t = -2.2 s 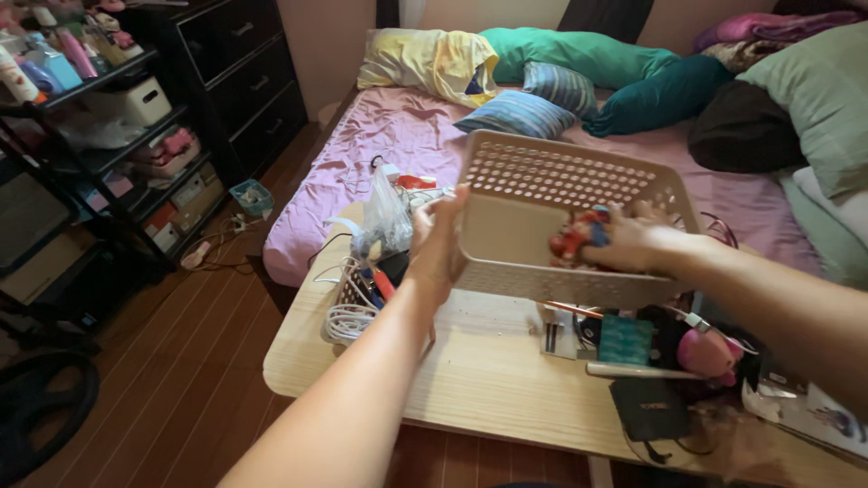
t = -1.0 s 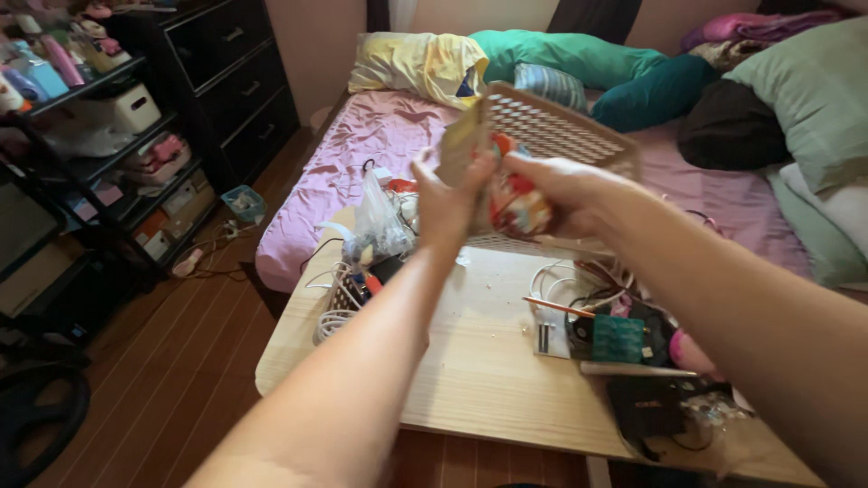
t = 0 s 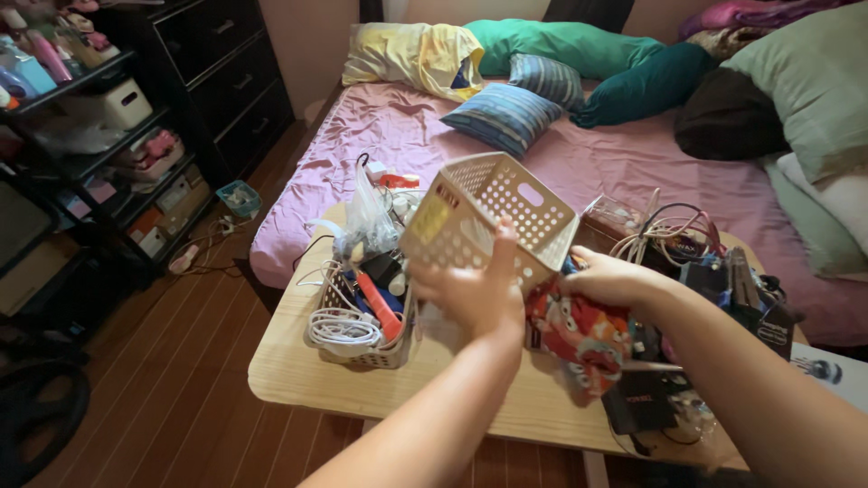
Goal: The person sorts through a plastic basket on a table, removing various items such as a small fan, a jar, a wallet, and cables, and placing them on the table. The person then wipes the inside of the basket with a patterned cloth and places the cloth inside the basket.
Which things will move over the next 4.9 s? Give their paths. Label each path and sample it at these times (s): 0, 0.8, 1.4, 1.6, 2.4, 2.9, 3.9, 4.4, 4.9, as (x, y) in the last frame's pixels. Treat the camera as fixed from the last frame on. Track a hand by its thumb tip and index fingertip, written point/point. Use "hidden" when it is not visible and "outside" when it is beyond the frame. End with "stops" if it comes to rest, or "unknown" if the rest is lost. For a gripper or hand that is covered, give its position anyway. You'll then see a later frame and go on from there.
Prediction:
beige perforated plastic basket: (491, 228) (481, 273) (478, 267) (481, 268) (495, 284) (485, 280) (492, 273) (490, 269) (499, 266)
red cartoon-patterned cloth: (580, 329) (626, 367) (617, 390) (616, 375) (478, 304) (466, 314) (465, 339) (467, 278) (481, 332)
left hand: (509, 226)/(403, 254) (510, 337)/(481, 371) (552, 347)/(541, 312) (565, 324)/(554, 293) (434, 242)/(426, 230) (442, 249)/(425, 232) (432, 241)/(425, 232) (433, 232)/(428, 227) (436, 230)/(430, 227)
right hand: (558, 290)/(549, 259) (589, 344)/(571, 335) (547, 354)/(542, 325) (560, 343)/(562, 347) (454, 277)/(461, 223) (438, 304)/(439, 272) (439, 327)/(433, 320) (450, 260)/(452, 247) (449, 333)/(453, 320)

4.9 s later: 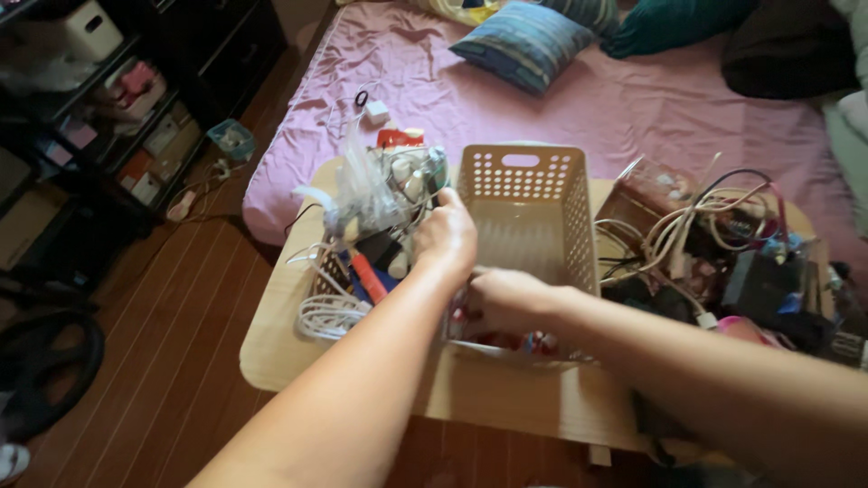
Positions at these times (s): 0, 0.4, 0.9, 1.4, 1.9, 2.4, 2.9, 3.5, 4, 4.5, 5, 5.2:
red cartoon-patterned cloth: (502, 333) (499, 268) (504, 319) (504, 325) (506, 330) (486, 329) (483, 318) (505, 274) (505, 277) (506, 253) (509, 243) (511, 240)
left hand: (451, 210)/(443, 204) (458, 214)/(449, 203) (462, 210)/(448, 206) (466, 209)/(449, 204) (466, 213)/(455, 213) (459, 220)/(450, 208) (462, 220)/(454, 213) (465, 214)/(457, 214) (468, 209)/(451, 208) stops
right hand: (465, 335)/(469, 317) (502, 256)/(498, 243) (499, 328)/(511, 312) (498, 326)/(501, 315) (518, 332)/(485, 330) (498, 355)/(494, 339) (503, 342)/(491, 330) (515, 280)/(486, 272) (503, 309)/(485, 284) (498, 263)/(490, 206) (496, 253)/(532, 197) (490, 255)/(528, 200)

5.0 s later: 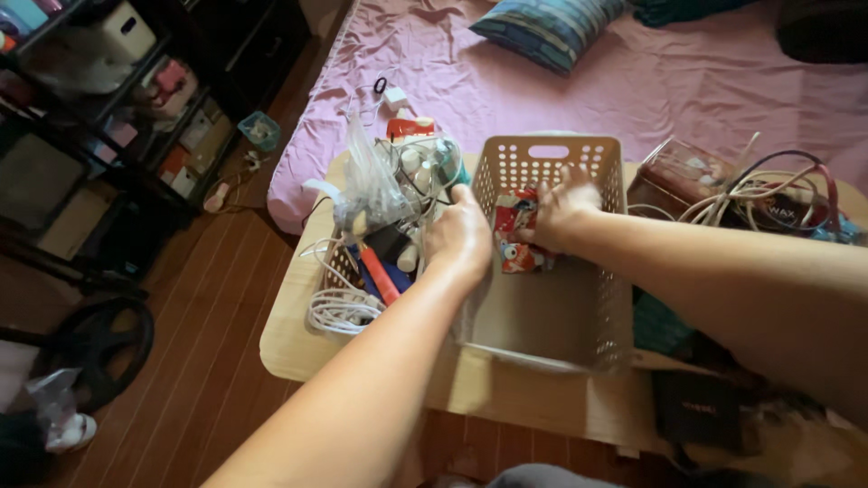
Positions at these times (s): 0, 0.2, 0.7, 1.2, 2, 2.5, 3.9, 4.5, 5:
red cartoon-patterned cloth: (522, 230) (524, 227) (510, 270) (524, 297) (503, 300) (567, 174) outside outside (732, 250)
reddish-brown rectangular tin: (682, 179) (682, 179) (682, 179) (682, 179) (682, 179) hidden (699, 168) (735, 96) (707, 97)
left hand: (463, 207)/(458, 204) (461, 206)/(456, 200) (458, 207)/(450, 197) (461, 207)/(451, 197) (465, 208)/(458, 199) (470, 199)/(459, 196) (676, 199)/(703, 121) (775, 89)/outside (751, 101)/(697, 40)
right hand: (508, 242)/(546, 180) (502, 244)/(542, 184) (497, 292)/(536, 237) (489, 349)/(562, 278) (462, 303)/(485, 307) (597, 140)/(573, 149) outside outside (717, 162)/(696, 137)

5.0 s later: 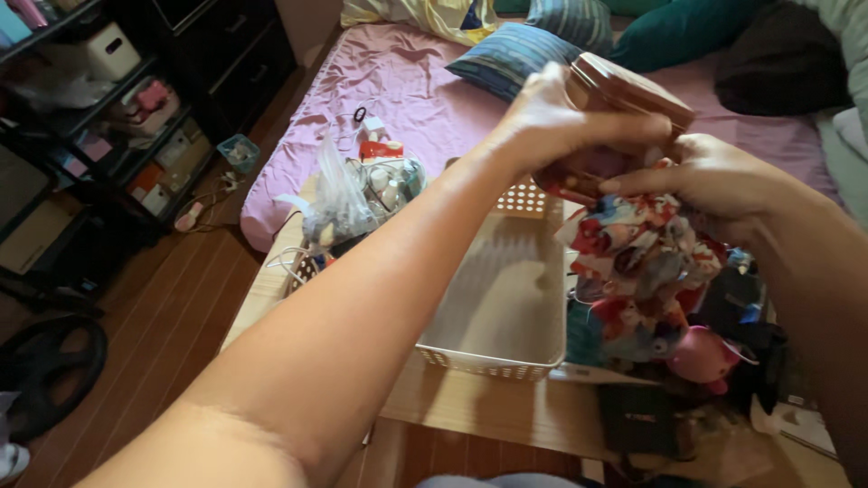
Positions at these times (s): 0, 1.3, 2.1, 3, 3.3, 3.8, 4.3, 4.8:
red cartoon-patterned cloth: (640, 264) (643, 247) (625, 231) (632, 130) (616, 191) (635, 213) (633, 166) (628, 216)
reddish-brown rectangular tin: (613, 131) (627, 180) (630, 168) (576, 107) (591, 114) (638, 128) (608, 150) (640, 121)
left hand: (640, 135)/(609, 87) (636, 218)/(605, 142) (637, 194)/(604, 133) (628, 66)/(565, 106) (640, 60)/(585, 101) (593, 66)/(647, 104) (647, 87)/(569, 146) (596, 57)/(661, 77)
right hand: (624, 186)/(613, 166) (645, 106)/(631, 130) (646, 98)/(627, 113) (628, 115)/(640, 82) (662, 102)/(640, 93) (690, 54)/(647, 60) (674, 89)/(664, 88) (671, 53)/(626, 70)

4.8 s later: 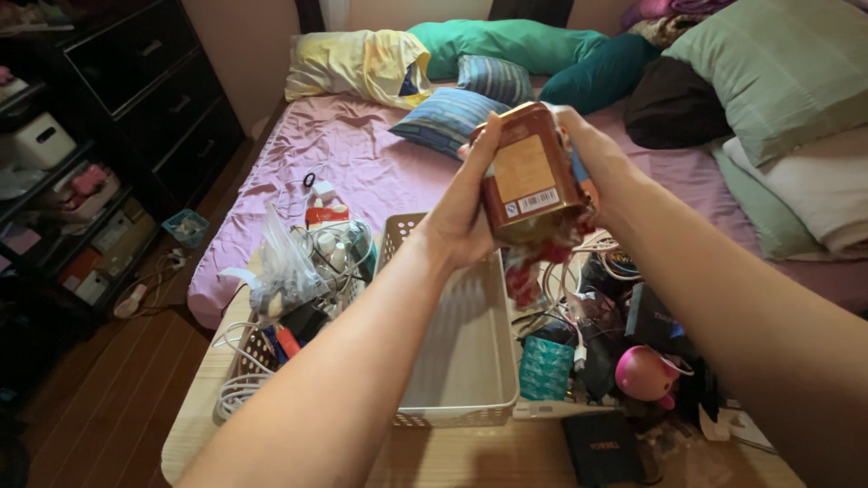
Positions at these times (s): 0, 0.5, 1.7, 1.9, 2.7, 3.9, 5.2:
beige perforated plastic basket: (454, 323) (454, 323) (454, 323) (454, 323) (454, 323) (454, 323) (416, 325)
red cartoon-patterned cloth: (549, 251) (545, 254) (541, 264) (532, 285) (551, 266) (497, 305) (581, 350)
reddish-brown rectangular tin: (529, 174) (518, 184) (530, 198) (526, 197) (443, 191) (432, 254) (419, 255)
left hand: (489, 125)/(545, 135) (463, 132)/(519, 141) (464, 151)/(495, 172) (475, 161)/(483, 178) (432, 152)/(403, 149) (427, 271)/(417, 225) (369, 263)/(368, 236)
right hand: (555, 114)/(523, 129) (550, 149)/(522, 162) (574, 194)/(543, 179) (564, 188)/(529, 176) (535, 196)/(528, 194) (450, 280)/(445, 273) (515, 384)/(515, 356)

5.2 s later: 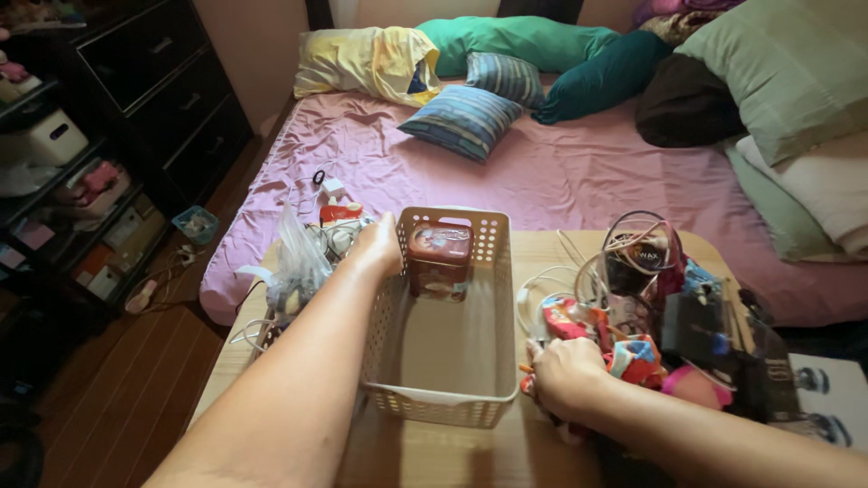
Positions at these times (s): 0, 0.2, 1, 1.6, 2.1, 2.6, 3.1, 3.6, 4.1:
beige perforated plastic basket: (445, 317) (443, 316) (442, 291) stops
red cartoon-patterned cloth: (604, 346) (583, 350) (673, 289) (658, 300) (671, 197) (661, 250) (697, 222) (641, 231) (632, 236)
black round wax jar: (635, 260) (635, 260) (645, 244) (629, 207) (618, 161) (637, 163) (696, 136) (657, 98) (654, 133)
tangled beige and red cables: (624, 260) (624, 260) (624, 260) (701, 228) hidden hidden hidden hidden hidden
left hand: (390, 257)/(388, 230) (397, 247)/(387, 229) (609, 277)/(623, 242) (627, 232)/(597, 197) (621, 181)/(579, 141) (640, 170)/(610, 137) (703, 176)/(661, 106) (613, 48)/(598, 119) (592, 69)/(589, 128)
right hand: (536, 379)/(536, 352) (519, 364)/(539, 359) (725, 194)/(721, 180) (654, 234)/(667, 228) (709, 46)/(727, 33) (622, 106)/(603, 117) (646, 85)/(624, 98) (701, 62)/(682, 47) (691, 78)/(649, 101)

